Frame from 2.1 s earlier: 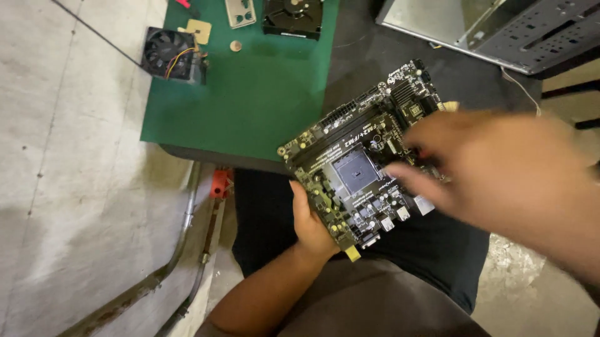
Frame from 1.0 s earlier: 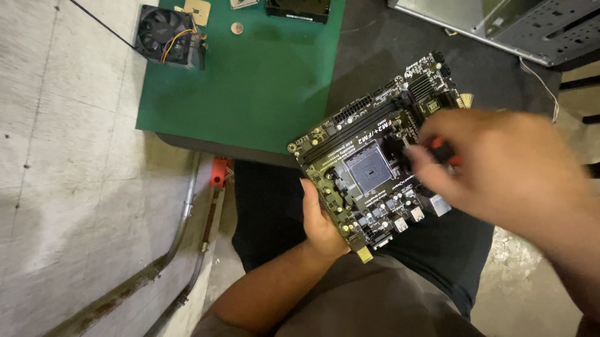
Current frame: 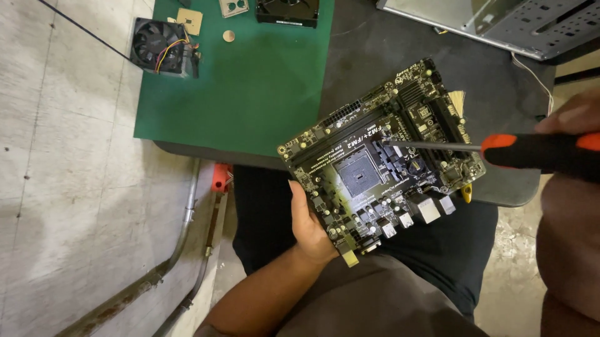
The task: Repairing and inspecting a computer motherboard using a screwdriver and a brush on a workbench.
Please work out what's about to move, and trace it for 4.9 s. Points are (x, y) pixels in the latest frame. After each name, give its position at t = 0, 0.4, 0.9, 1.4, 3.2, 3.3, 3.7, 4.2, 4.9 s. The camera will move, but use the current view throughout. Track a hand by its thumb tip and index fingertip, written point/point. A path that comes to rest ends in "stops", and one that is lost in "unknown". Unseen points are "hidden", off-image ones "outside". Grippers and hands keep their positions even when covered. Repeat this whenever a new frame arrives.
black computer motherboard: (382, 159) (380, 159) (380, 157) (379, 159) (386, 171) (385, 170) (380, 167) (367, 173) (278, 136)
black and orange screwdriver: (511, 150) (509, 148) (506, 144) (493, 135) hidden (508, 122) (500, 116) (487, 98) (322, 85)
left hand: (293, 183)/(342, 157) (293, 185)/(339, 166) (293, 183)/(354, 159) (293, 181)/(349, 155) (299, 176)/(360, 160) (298, 176)/(360, 159) (297, 177)/(364, 165) (279, 184)/(341, 174) (187, 152)/(216, 149)
right hand: (590, 142)/(559, 116) (562, 122)/(556, 117) (562, 129)/(543, 119) (557, 128)/(508, 116) unknown

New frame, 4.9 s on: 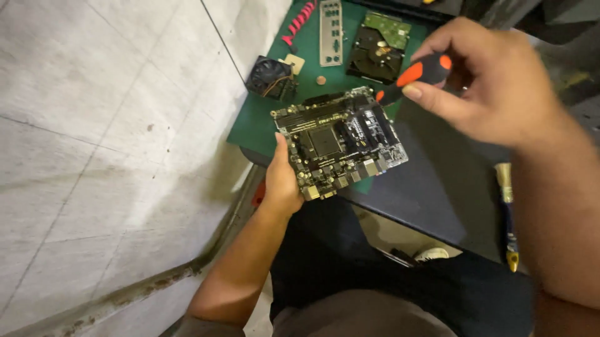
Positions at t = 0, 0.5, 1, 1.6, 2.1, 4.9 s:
black and orange screwdriver: (394, 90) (380, 76) (359, 68) (338, 71) (340, 89) (346, 72)
left hand: (278, 131)/(287, 144) (279, 125)/(278, 153) (336, 130)/(320, 116) (346, 146)/(329, 118) (344, 145)/(329, 116) (365, 97)/(370, 83)
right hand: (410, 87)/(424, 62) (385, 73)/(400, 52) (341, 61)/(395, 28) (344, 91)/(352, 56) (332, 83)/(341, 49) (347, 79)/(346, 68)

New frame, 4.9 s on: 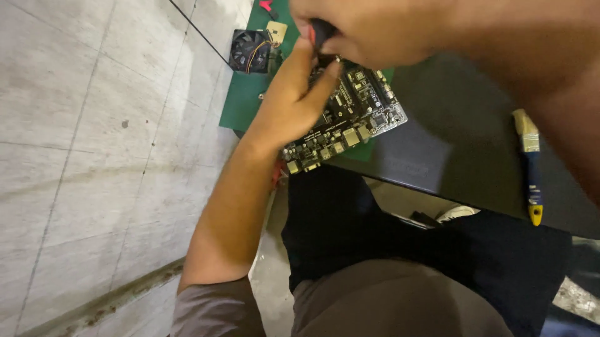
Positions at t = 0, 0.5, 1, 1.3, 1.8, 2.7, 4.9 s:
black and orange screwdriver: (319, 39) (298, 43) (343, 34) (499, 66) (483, 132) (390, 101) (343, 72)
left hand: (341, 66)/(347, 49) (313, 67)/(301, 86) (346, 94)/(329, 47) (339, 120)/(347, 105) (337, 118)/(343, 113) (338, 120)/(341, 113) (363, 84)/(338, 63)

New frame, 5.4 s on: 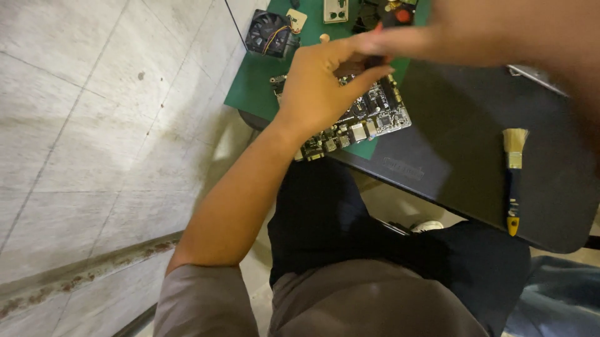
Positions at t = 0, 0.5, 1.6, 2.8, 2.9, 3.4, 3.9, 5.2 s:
black computer motherboard: (341, 106) (341, 106) (341, 106) (341, 106) (341, 106) (344, 105) (349, 103) (298, 137)
black and orange screwdriver: (380, 49) (369, 55) (381, 56) (376, 63) (392, 74) (489, 168) (531, 185) (379, 109)
paintbrush with blue and yellow handle: (514, 180) (514, 180) (514, 180) (514, 180) (514, 180) (514, 180) (514, 180) (517, 167)
left hand: (384, 69)/(380, 39) (390, 75)/(388, 60) (394, 78)/(373, 52) (364, 96)/(360, 52) (305, 91)/(301, 69) (286, 132)/(283, 131) (307, 114)/(303, 110) (278, 201)/(261, 173)

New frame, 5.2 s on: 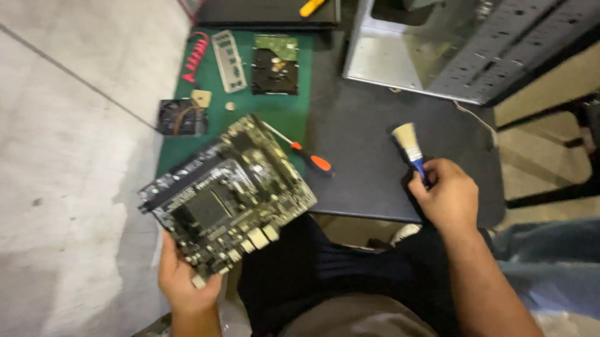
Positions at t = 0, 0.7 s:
black computer motherboard: (228, 198) (227, 230)
paintbrush with blue and yellow handle: (418, 167) (264, 158)
left hand: (219, 268)/(195, 246) (182, 273)/(177, 256)
right hand: (417, 178)/(425, 174) (224, 78)/(239, 71)

